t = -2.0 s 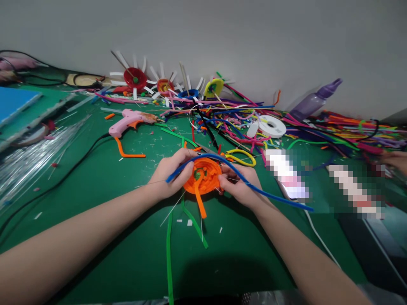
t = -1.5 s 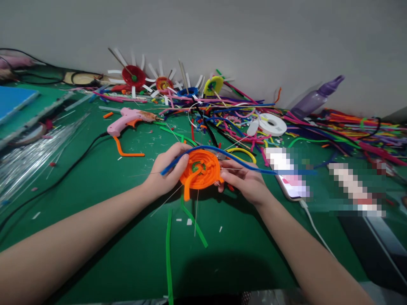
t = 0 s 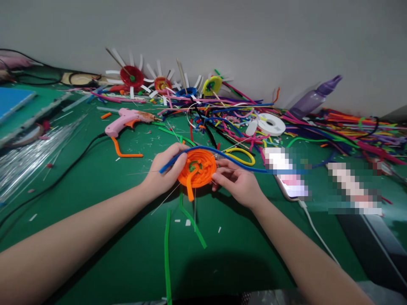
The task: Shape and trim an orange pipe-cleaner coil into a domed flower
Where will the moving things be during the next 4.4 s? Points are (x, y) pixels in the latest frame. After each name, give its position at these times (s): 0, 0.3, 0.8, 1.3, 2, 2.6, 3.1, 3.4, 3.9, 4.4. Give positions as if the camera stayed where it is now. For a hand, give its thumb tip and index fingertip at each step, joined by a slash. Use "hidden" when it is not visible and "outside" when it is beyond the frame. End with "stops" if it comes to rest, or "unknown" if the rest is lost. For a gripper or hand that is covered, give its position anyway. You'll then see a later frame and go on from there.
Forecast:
right hand: (212, 175)/(212, 174) (214, 176)/(211, 167) (214, 176)/(209, 173) (213, 179)/(214, 182) (217, 181)/(214, 176) (216, 180)/(213, 182) (214, 180)/(214, 184) (214, 180)/(213, 181) (214, 177)/(215, 184) (213, 179)/(207, 166)

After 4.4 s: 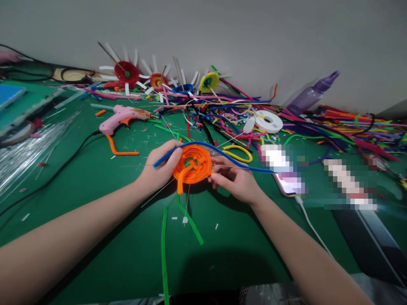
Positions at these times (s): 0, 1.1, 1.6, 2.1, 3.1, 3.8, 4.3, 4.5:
right hand: (209, 176)/(204, 163) (211, 174)/(206, 169) (210, 177)/(210, 181) (213, 176)/(213, 177) (213, 176)/(209, 172) (212, 174)/(205, 164) (210, 172)/(201, 164) (209, 173)/(203, 178)

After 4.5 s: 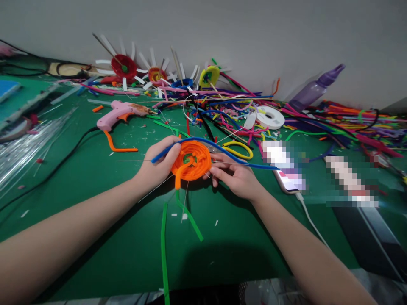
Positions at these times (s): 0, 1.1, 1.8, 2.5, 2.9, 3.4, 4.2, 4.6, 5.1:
long blue pipe cleaner: (222, 149) (233, 148) (229, 157) (226, 149) (225, 140) (224, 148) (218, 145) (219, 148) (220, 149)
left hand: (181, 144)/(182, 152) (181, 145)/(183, 154) (185, 152)/(189, 154) (182, 145)/(182, 154) (181, 140)/(179, 149) (181, 141)/(179, 150) (180, 144)/(184, 146) (183, 147)/(190, 147) (183, 146)/(191, 146)
right hand: (209, 169)/(202, 174) (214, 169)/(207, 155) (206, 177)/(201, 158) (218, 166)/(212, 157) (215, 168)/(217, 154) (205, 178)/(211, 165) (222, 159)/(219, 152) (219, 157)/(220, 152) (216, 159)/(218, 160)

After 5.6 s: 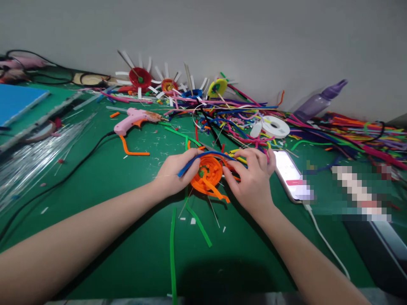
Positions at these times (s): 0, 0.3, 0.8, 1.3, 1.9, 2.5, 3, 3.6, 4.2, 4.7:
orange pipe-cleaner coil: (206, 175) (205, 174) (204, 173) (200, 170) (200, 165) (200, 165) (205, 161) (211, 156) (202, 163) (198, 159)
long blue pipe cleaner: (229, 158) (231, 159) (229, 158) (227, 161) (222, 151) (224, 152) (227, 148) (219, 160) stops
left hand: (199, 162)/(204, 158) (197, 158)/(201, 156) (196, 157)/(200, 158) (194, 151)/(199, 153) (192, 147)/(194, 151) (193, 147)/(195, 150) (199, 153)/(200, 144) (201, 163)/(200, 141) (211, 182)/(205, 150) (208, 174)/(201, 145)
right hand: (225, 166)/(227, 165) (227, 165)/(227, 163) (222, 170)/(225, 177) (213, 173)/(217, 176) (213, 181)/(212, 169) (215, 183)/(212, 174) (223, 170)/(218, 171) (229, 161)/(225, 164) (220, 171)/(216, 168) (215, 176)/(213, 173)

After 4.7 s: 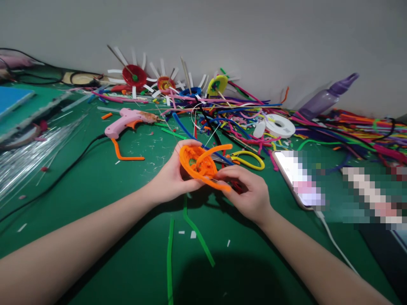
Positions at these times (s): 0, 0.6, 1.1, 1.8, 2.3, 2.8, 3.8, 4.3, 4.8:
left hand: (209, 181)/(200, 147) (209, 184)/(203, 150) (208, 187)/(204, 152) (209, 187)/(205, 153) (209, 187)/(206, 154) stops
right hand: (218, 183)/(215, 179) (217, 190)/(216, 181) (214, 185)/(215, 186) (218, 184)/(216, 184) (213, 192)/(214, 185) (212, 194)/(213, 185) stops

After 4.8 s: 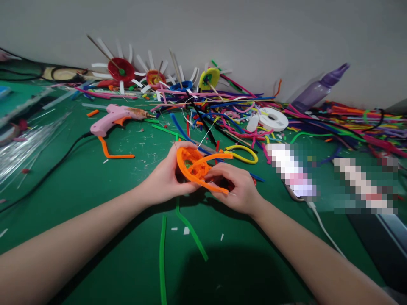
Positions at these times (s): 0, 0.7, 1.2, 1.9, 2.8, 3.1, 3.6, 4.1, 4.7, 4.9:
right hand: (205, 191)/(205, 182) (210, 181)/(205, 180) (211, 178)/(207, 177) (214, 177)/(208, 175) (214, 173)/(210, 177) (213, 175)/(209, 180) (211, 177)/(208, 181) stops

